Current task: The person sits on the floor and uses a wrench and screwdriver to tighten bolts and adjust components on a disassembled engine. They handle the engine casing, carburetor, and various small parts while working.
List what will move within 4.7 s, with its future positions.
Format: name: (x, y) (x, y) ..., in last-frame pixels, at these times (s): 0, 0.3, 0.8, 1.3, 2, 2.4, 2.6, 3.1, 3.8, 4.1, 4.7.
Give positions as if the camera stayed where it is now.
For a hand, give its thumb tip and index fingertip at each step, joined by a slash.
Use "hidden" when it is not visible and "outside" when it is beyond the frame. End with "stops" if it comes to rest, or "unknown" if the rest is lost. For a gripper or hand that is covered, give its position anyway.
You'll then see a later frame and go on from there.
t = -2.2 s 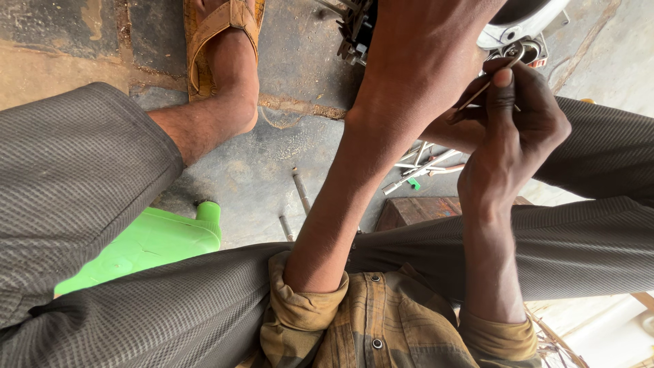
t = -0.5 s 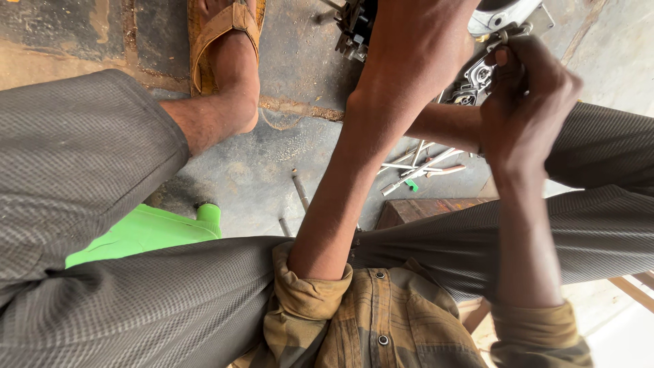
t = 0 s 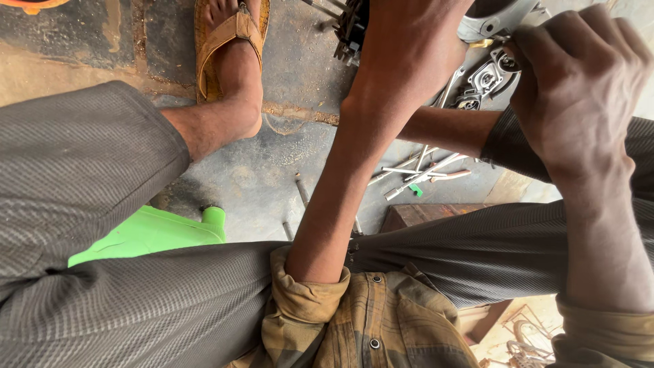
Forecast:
right hand: (532, 57)/(527, 48) (531, 48)/(520, 32) (539, 67)/(533, 49) (494, 139)/(474, 122) (438, 188)/(398, 155) (426, 189)/(381, 149) (422, 191)/(381, 150) (417, 188)/(382, 154) (421, 178)/(384, 147) (416, 175)/(386, 149) (402, 180)/(376, 160)

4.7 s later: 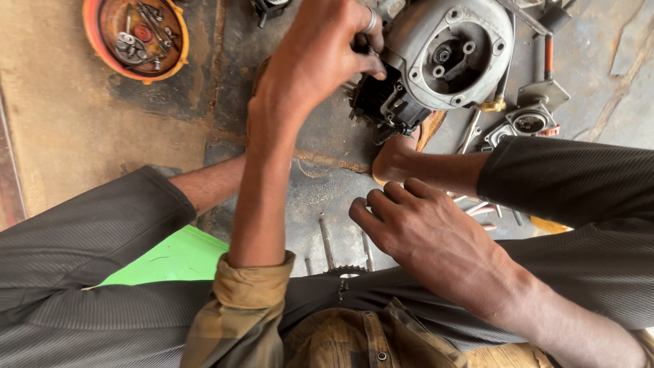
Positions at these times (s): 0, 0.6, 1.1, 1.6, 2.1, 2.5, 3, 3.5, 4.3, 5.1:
L-shaped hex key: hidden hidden hidden hidden (394, 72) (372, 55) (364, 58) (370, 50) hidden hidden
left hand: (388, 71)/(378, 46) (383, 54)/(376, 33) (372, 48)/(371, 20) (378, 55)/(378, 27) (374, 56)/(379, 36) (374, 56)/(380, 36) (372, 59)/(376, 36) (373, 49)/(376, 26) (343, 50)/(345, 33) (340, 39)/(338, 22)
right hand: (392, 230)/(369, 210) (388, 218)/(366, 202) (388, 212)/(361, 189) (387, 164)/(372, 148) (425, 85)/(416, 72) (410, 64)/(396, 49) (385, 60)/(379, 47) (388, 46)/(392, 29) (362, 71)/(357, 42) (359, 61)/(359, 31)

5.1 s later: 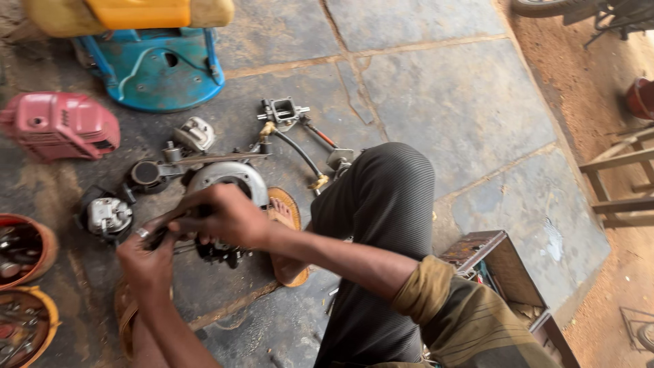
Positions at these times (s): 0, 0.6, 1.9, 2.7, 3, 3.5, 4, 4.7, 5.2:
L-shaped hex key: hidden hidden (185, 244) (179, 239) (184, 236) (173, 246) (174, 227) (155, 250) (161, 244)
left hand: (175, 224)/(169, 217) (187, 234)/(183, 225) (191, 228)/(186, 213) (192, 225)/(186, 214) (189, 227)/(181, 214) (186, 230)/(178, 225) (184, 229)/(175, 225) (178, 228)/(168, 224) (179, 229)/(171, 224)
right hand: (178, 230)/(169, 217) (188, 249)/(181, 235) (193, 249)/(186, 238) (170, 227)/(167, 224) (187, 229)/(188, 222) (171, 256)/(160, 243) (166, 215)/(197, 223) (164, 250)/(188, 248) (170, 240)/(183, 242)

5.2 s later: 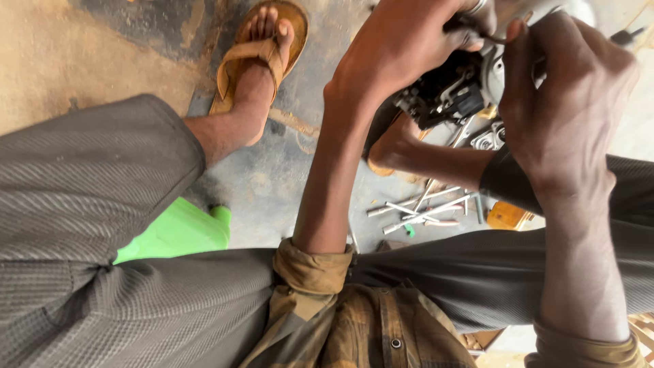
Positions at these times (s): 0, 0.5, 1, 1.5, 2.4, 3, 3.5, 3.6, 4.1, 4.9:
L-shaped hex key: (498, 40) (500, 37) (481, 40) (495, 34) (499, 46) (497, 43) (496, 41) stops
left hand: (483, 36)/(481, 21) (479, 34)/(479, 13) (475, 37)/(477, 18) (469, 39)/(464, 17) (475, 38)/(470, 17) unknown
right hand: (524, 49)/(518, 64) (522, 62)/(511, 67) (524, 67)/(508, 62) (536, 62)/(516, 50) (532, 68)/(513, 65) (541, 54)/(529, 53) (511, 90)/(502, 72) (508, 83)/(501, 65) (508, 57)/(517, 40) (499, 54)/(515, 71)

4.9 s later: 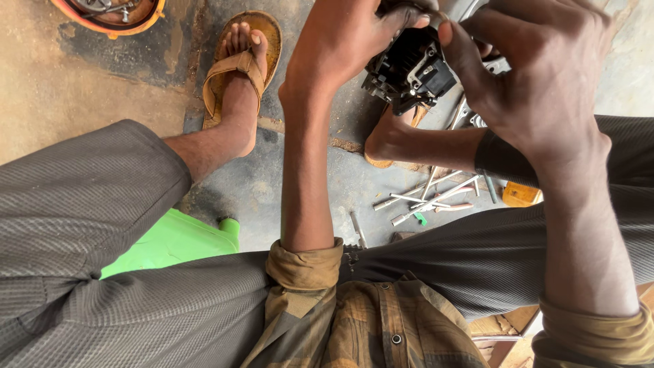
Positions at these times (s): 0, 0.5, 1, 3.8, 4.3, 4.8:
right hand: (445, 34)/(468, 50) (462, 38)/(472, 34) (448, 44)/(440, 26) (446, 51)/(451, 48) (457, 37)/(473, 40) (408, 68)/(418, 50)

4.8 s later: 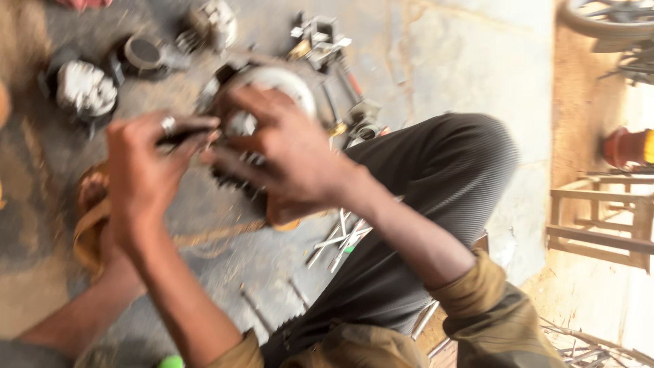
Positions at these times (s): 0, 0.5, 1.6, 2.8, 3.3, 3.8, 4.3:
left hand: (211, 134)/(210, 115) (197, 141)/(197, 123) (199, 135)/(197, 112) (222, 141)/(222, 128) stops
right hand: (212, 166)/(220, 146) (217, 159)/(213, 126) (216, 150)/(213, 113) (224, 170)/(231, 151) (220, 156)/(216, 130) (221, 169)/(230, 155) (223, 158)/(240, 147)

